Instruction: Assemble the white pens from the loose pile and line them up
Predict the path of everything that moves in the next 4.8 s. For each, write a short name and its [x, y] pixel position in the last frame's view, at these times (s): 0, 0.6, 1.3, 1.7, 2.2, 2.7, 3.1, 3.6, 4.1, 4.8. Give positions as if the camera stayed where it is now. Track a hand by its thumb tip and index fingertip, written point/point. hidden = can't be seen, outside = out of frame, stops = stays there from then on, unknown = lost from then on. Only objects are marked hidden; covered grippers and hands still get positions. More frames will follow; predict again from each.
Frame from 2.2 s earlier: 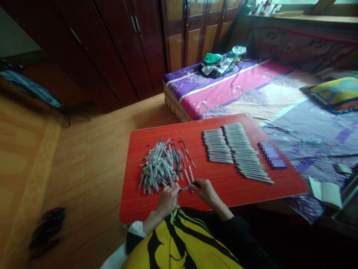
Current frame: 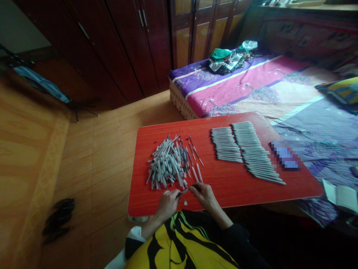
white pen: [183, 192] [176, 190] [170, 187] [172, 184] [175, 181] [176, 175] [177, 176] [179, 177] [182, 178] [227, 166]
left hand: [178, 198]/[181, 197] [170, 195]/[173, 194] [168, 193]/[169, 189] [170, 189]/[173, 185] [178, 180]/[179, 178] [178, 173]/[176, 171] [179, 174]/[177, 173] [180, 174]/[180, 172] [184, 175]/[183, 175] [192, 182]/[188, 178]
right hand: [190, 187]/[190, 190] [181, 183]/[184, 191] [183, 173]/[186, 174] [186, 176]/[185, 176] [198, 181]/[194, 181] [195, 183]/[191, 183] [193, 184]/[190, 183] [194, 184]/[190, 184] [194, 186]/[191, 185] [239, 170]/[237, 170]

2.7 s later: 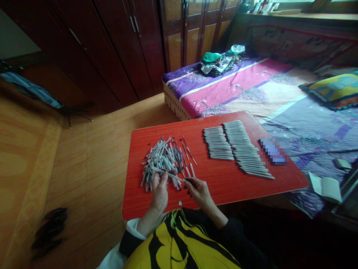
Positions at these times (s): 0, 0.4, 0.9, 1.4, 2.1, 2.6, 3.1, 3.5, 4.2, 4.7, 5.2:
white pen: [167, 174] [168, 175] [170, 176] [173, 177] [219, 164] [222, 160] stops
white pen: [189, 175] [189, 175] [189, 175] [189, 175] [189, 175] [189, 175] [189, 175] [188, 177] [176, 182] [168, 183] [168, 187]
left hand: [168, 172]/[167, 170] [169, 172]/[168, 172] [170, 172]/[170, 171] [174, 173]/[173, 173] [183, 180]/[180, 177] [182, 182]/[180, 179] [169, 181]/[167, 180] [166, 181]/[164, 180] [176, 186]/[178, 180] [172, 186]/[172, 180] [172, 187]/[173, 183]
right hand: [185, 181]/[182, 181] [183, 181]/[181, 182] [184, 182]/[181, 182] [184, 184]/[181, 183] [230, 167]/[228, 167] [234, 163]/[232, 163] [221, 164]/[221, 164] [184, 171]/[186, 172] [183, 180]/[184, 184] [184, 167]/[184, 168] [193, 160]/[193, 159]

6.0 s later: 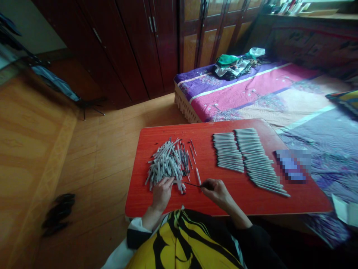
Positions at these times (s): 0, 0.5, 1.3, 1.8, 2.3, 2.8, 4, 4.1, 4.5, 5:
white pen: [169, 183] [168, 183] [169, 184] [169, 185] [182, 185] [189, 183] [186, 185] [186, 184] [190, 187] [189, 189]
thin pen refill: [195, 185] [196, 184] [184, 180] hidden hidden hidden hidden hidden hidden hidden
left hand: [171, 184]/[176, 177] [169, 184]/[174, 178] [172, 184]/[175, 179] [170, 187]/[173, 182] [185, 187]/[189, 183] [187, 187]/[191, 187] [184, 188]/[188, 187] [184, 188]/[188, 187] [185, 191]/[188, 191] [184, 192]/[188, 191]
right hand: [203, 188]/[200, 190] [204, 186]/[202, 188] [188, 184]/[187, 184] [185, 193]/[184, 192] [204, 177]/[203, 181] [199, 178]/[196, 178] [195, 178]/[193, 176] [195, 178]/[193, 177] [199, 185]/[199, 187] [197, 184]/[199, 188]

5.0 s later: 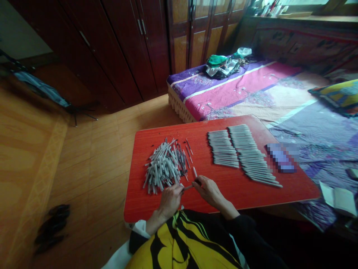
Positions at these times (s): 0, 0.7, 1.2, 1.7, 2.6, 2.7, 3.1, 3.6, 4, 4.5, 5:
white pen: [187, 188] [187, 187] [188, 189] [189, 189] [171, 189] [167, 189] [161, 188] [159, 180] [171, 178] [173, 177] [179, 180]
left hand: [182, 192]/[186, 191] [184, 193]/[187, 191] [184, 193]/[188, 191] [186, 194]/[188, 193] [174, 191]/[175, 191] [170, 191]/[171, 191] [167, 192]/[166, 192] [161, 178]/[161, 176] [171, 176]/[171, 175] [174, 175]/[175, 175] [181, 180]/[181, 178]
right hand: [194, 182]/[196, 186] [195, 182]/[197, 187] [196, 181]/[196, 186] [196, 184]/[195, 185] [189, 182]/[189, 184] [186, 183]/[187, 185] [183, 185]/[183, 185] [181, 187]/[183, 188] [185, 190]/[183, 181] [195, 183]/[195, 180] [199, 183]/[199, 183]

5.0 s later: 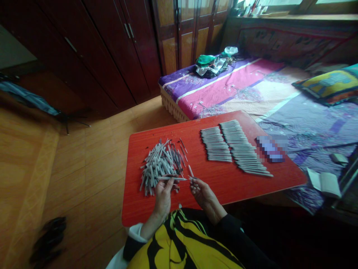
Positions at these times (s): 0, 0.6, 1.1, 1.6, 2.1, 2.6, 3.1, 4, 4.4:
white pen: [172, 179] [174, 179] [177, 193] [181, 191] [222, 167] [221, 162] stops
white pen barrel: [191, 172] [191, 172] [191, 172] [191, 172] [191, 172] [191, 172] [191, 172] [188, 174] [183, 172]
left hand: [174, 178]/[174, 176] [174, 177]/[174, 176] [176, 187]/[175, 186] [183, 186]/[181, 185] [188, 186]/[183, 182] [189, 185]/[184, 183] [183, 183]/[180, 181] [158, 188]/[157, 186] [158, 187]/[159, 185]
right hand: [192, 180]/[193, 179] [190, 182]/[190, 180] [188, 198]/[187, 203] [193, 196]/[191, 200] [230, 169]/[232, 171] [231, 161]/[234, 163] [230, 163]/[234, 164] [184, 169]/[185, 170] [180, 168]/[182, 169]

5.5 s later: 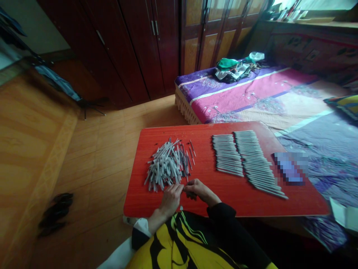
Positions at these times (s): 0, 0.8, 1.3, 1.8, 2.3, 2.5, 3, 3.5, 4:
white pen barrel: [182, 188] [174, 197] [178, 195] [181, 188] [176, 185] [176, 185] [176, 185] [177, 190] [172, 185]
thin pen refill: [193, 149] [191, 146] [193, 159] [190, 164] [194, 183] [196, 182] [197, 182] [189, 188] hidden
left hand: [179, 193]/[187, 186] [169, 203]/[173, 201] [175, 198]/[178, 196] [180, 191]/[183, 188] [178, 187]/[181, 185] [178, 187]/[180, 184] [177, 187]/[179, 184] [178, 191]/[183, 190] [173, 187]/[176, 185]
right hand: [184, 187]/[186, 193] [192, 151]/[194, 151] [196, 165]/[196, 165] [194, 172]/[194, 173] [206, 185]/[204, 185] [208, 183]/[205, 183] [209, 181]/[207, 182] [201, 188]/[196, 189] [188, 189]/[186, 189]

